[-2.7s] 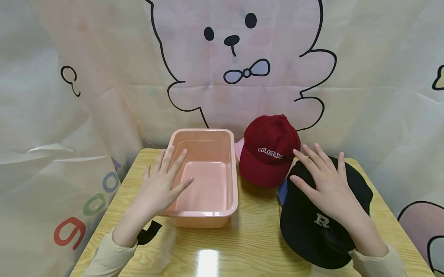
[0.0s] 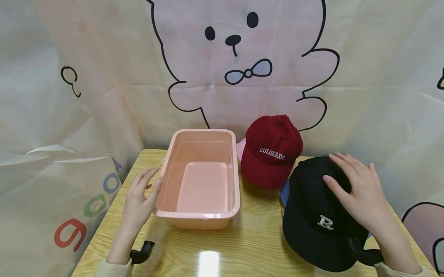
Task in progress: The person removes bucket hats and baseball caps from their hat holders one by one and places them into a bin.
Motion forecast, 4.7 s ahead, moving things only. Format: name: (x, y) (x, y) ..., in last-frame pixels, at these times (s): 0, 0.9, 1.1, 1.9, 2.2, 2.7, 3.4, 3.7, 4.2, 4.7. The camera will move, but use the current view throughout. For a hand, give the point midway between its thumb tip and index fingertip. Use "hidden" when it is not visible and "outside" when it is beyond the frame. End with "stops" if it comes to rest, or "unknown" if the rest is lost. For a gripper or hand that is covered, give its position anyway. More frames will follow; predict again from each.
left hand: (161, 176) (158, 180) (157, 182) (157, 188) stops
right hand: (331, 167) (340, 169) (341, 170) (343, 171) (343, 172) (342, 172) (344, 172) (344, 174) (345, 175) (347, 179)

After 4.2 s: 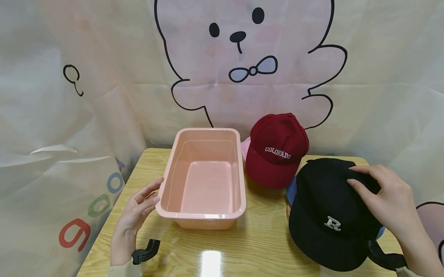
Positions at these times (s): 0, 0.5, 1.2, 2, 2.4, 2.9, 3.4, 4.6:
black baseball cap with letter R: (334, 214) (334, 212) (335, 210) (337, 206) (333, 204) (326, 201) (317, 198) (283, 175)
right hand: (355, 176) (357, 179) (361, 184) (367, 183) (366, 185) (363, 185) (350, 179) (308, 146)

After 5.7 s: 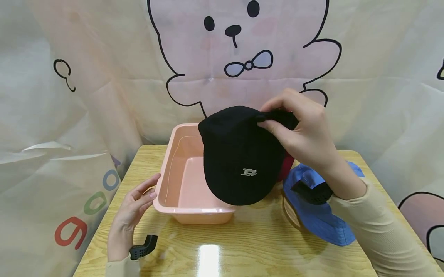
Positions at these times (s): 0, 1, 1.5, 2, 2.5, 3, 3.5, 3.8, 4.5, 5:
black baseball cap with letter R: (244, 154) (210, 154) (204, 157) (201, 171) (200, 179) (200, 182) (202, 182) (202, 181) (202, 178) (203, 177)
right hand: (264, 118) (223, 118) (215, 126) (208, 142) (205, 156) (204, 162) (210, 163) (209, 160) (207, 155) (209, 153)

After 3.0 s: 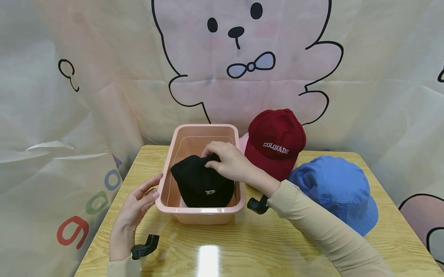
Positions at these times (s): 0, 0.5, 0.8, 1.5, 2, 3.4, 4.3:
right hand: (207, 162) (213, 163) (211, 161) (210, 155) (212, 154) (228, 151) (252, 158)

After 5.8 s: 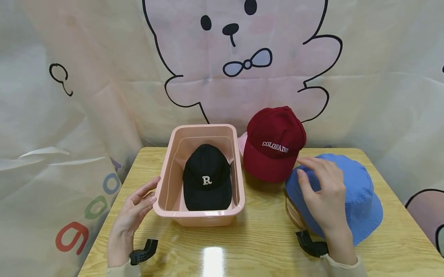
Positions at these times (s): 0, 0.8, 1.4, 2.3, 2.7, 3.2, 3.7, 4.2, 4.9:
blue bucket hat: (340, 196) (340, 196) (340, 196) (330, 198) (330, 200) (333, 203) (338, 205) (340, 205) (342, 193)
right hand: (303, 166) (326, 174) (342, 177) (343, 179) (342, 180) (342, 180) (345, 179) (349, 176) (365, 154)

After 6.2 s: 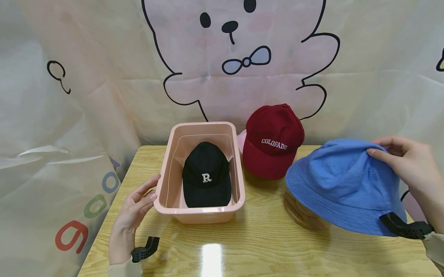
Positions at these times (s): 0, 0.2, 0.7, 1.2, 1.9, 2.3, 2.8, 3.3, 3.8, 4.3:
blue bucket hat: (347, 186) (350, 186) (351, 185) (339, 181) (330, 169) (338, 156) (347, 149) (357, 146) (367, 141) (361, 133)
right hand: (373, 148) (369, 148) (348, 142) (320, 141) (318, 128) (342, 112) (361, 102) (373, 98) (389, 87) (390, 77)

